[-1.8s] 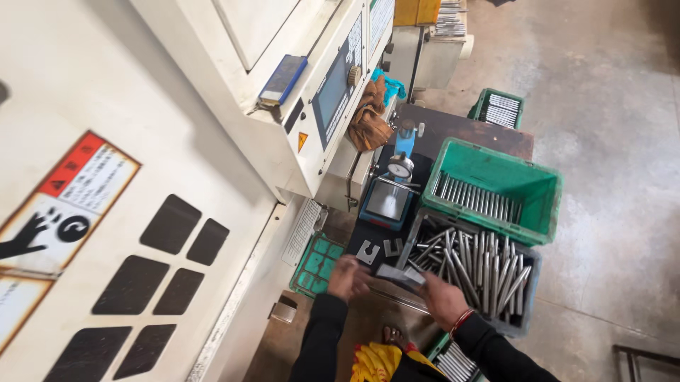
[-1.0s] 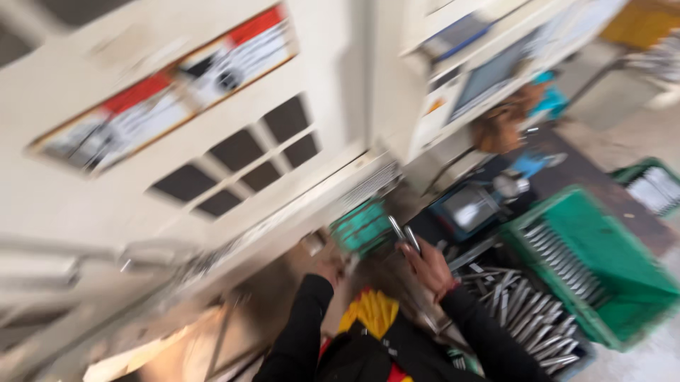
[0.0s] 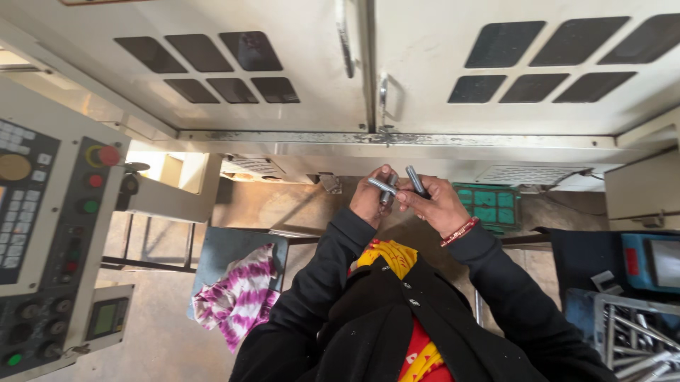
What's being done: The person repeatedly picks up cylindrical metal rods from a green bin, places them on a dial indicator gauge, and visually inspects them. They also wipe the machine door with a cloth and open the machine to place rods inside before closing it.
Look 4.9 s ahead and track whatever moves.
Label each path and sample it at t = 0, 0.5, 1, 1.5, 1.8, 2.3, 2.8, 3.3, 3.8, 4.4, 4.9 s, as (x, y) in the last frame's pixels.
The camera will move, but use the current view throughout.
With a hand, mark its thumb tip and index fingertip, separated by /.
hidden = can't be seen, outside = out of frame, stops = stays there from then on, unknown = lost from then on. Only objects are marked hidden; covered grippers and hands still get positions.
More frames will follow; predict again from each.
cylindrical steel rod: (385, 187) (406, 180) (384, 185) (392, 187) (408, 198) (424, 194) (416, 219) (403, 179) (418, 187) (551, 253) outside
cylindrical steel rod: (415, 181) (414, 170) (405, 172) (414, 192) (433, 204) (439, 199) (428, 225) (433, 182) (445, 189) (570, 266) outside
flat notched metal snap gauge: (388, 189) (372, 183) (383, 191) (391, 183) (409, 190) (421, 181) (414, 182) (406, 185) (425, 183) (578, 300) outside
left hand: (384, 168)/(394, 181) (368, 166)/(378, 177) (381, 171)/(389, 185) (390, 165)/(398, 179) (407, 168)/(416, 183) (419, 157)/(425, 173) (414, 159)/(419, 174) (403, 172)/(406, 179) (420, 164)/(425, 178) (533, 244)/(539, 245) (641, 333)/(636, 321)
right hand: (400, 195)/(399, 195) (397, 182)/(409, 169) (397, 195)/(398, 187) (402, 200)/(410, 208) (413, 208)/(424, 210) (411, 203)/(440, 205) (411, 201)/(433, 216) (419, 193)/(416, 185) (419, 204)/(429, 198) (563, 249)/(561, 245) outside

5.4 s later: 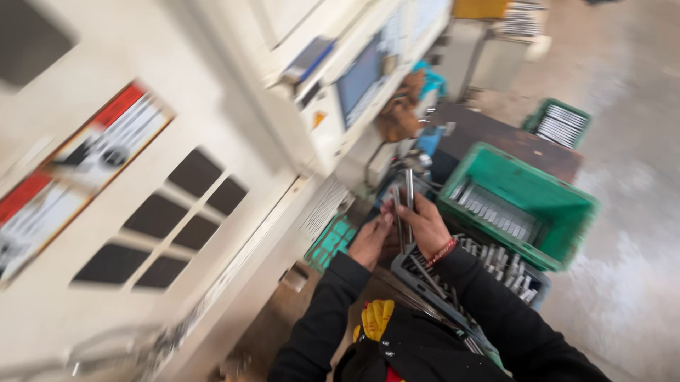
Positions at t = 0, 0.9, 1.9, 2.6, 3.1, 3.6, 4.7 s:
cylindrical steel rod: (398, 215) (241, 282) outside outside outside outside outside
cylindrical steel rod: (410, 202) (242, 295) (214, 365) outside outside outside outside
left hand: (386, 219)/(400, 216) (246, 278)/(262, 271) outside/(161, 372) outside/(172, 367) outside outside/(186, 375) outside
right hand: (400, 208)/(392, 190) (248, 308)/(234, 280) (219, 373)/(218, 357) outside outside outside (227, 367)/outside

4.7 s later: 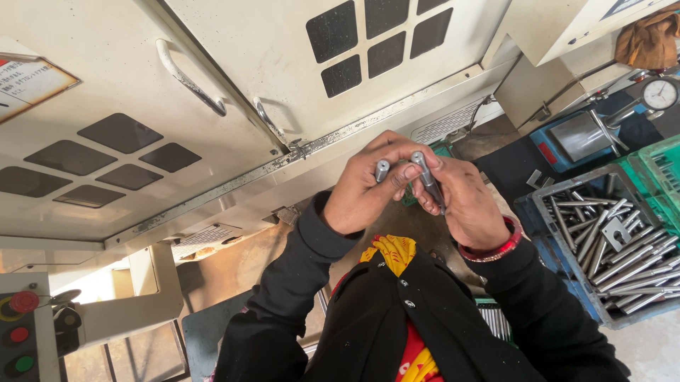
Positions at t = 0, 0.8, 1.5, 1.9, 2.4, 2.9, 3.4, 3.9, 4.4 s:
cylindrical steel rod: (381, 171) (366, 180) (372, 178) (379, 176) (371, 176) (375, 171) (353, 176) (368, 160) (399, 166)
cylindrical steel rod: (428, 180) (410, 176) (411, 162) (410, 164) (408, 165) (406, 168) (412, 154) (401, 163) (430, 165)
small metal gauge piece: hidden hidden hidden hidden hidden hidden hidden (368, 147) (358, 163)
left hand: (414, 165)/(432, 161) (390, 147)/(409, 146) (395, 167)/(396, 138) (397, 165)/(393, 139) (393, 167)/(395, 139) (388, 159)/(398, 139) (366, 140)/(376, 117) (357, 132)/(371, 124) (374, 166)/(375, 143)
right hand: (437, 160)/(418, 181) (434, 154)/(400, 169) (411, 174)/(417, 149) (408, 174)/(428, 172) (406, 173)/(429, 178) (405, 173)/(428, 186) (415, 163)/(429, 156) (388, 178)/(390, 170) (406, 179)/(413, 160)

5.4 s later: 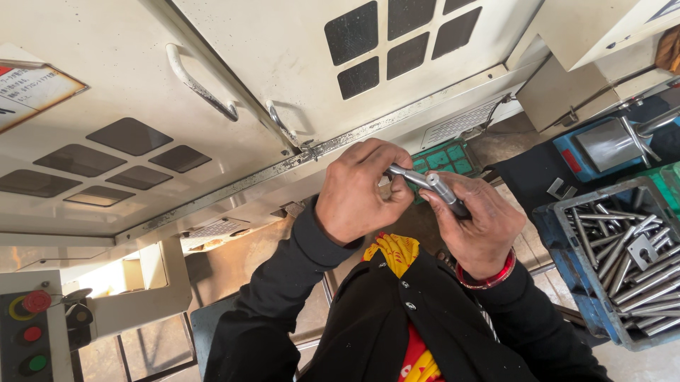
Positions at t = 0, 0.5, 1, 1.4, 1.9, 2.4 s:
cylindrical steel rod: (412, 177) (416, 172) (420, 168) (383, 154) (381, 181) (381, 187)
cylindrical steel rod: (446, 195) (458, 180) (464, 169) (443, 156) (441, 169) (436, 169)
small metal gauge piece: (386, 180) (386, 168) (312, 132) (345, 146) (386, 162) hidden
left hand: (396, 180)/(404, 163) (386, 159)/(403, 142) (347, 129)/(343, 117) (368, 146)/(383, 147) (369, 156)/(389, 157) (375, 162)/(390, 167)
right hand: (429, 193)/(440, 177) (430, 185)/(441, 165) (435, 180)/(443, 161) (429, 167)/(417, 153) (447, 169)/(423, 160) (443, 160)/(417, 170)

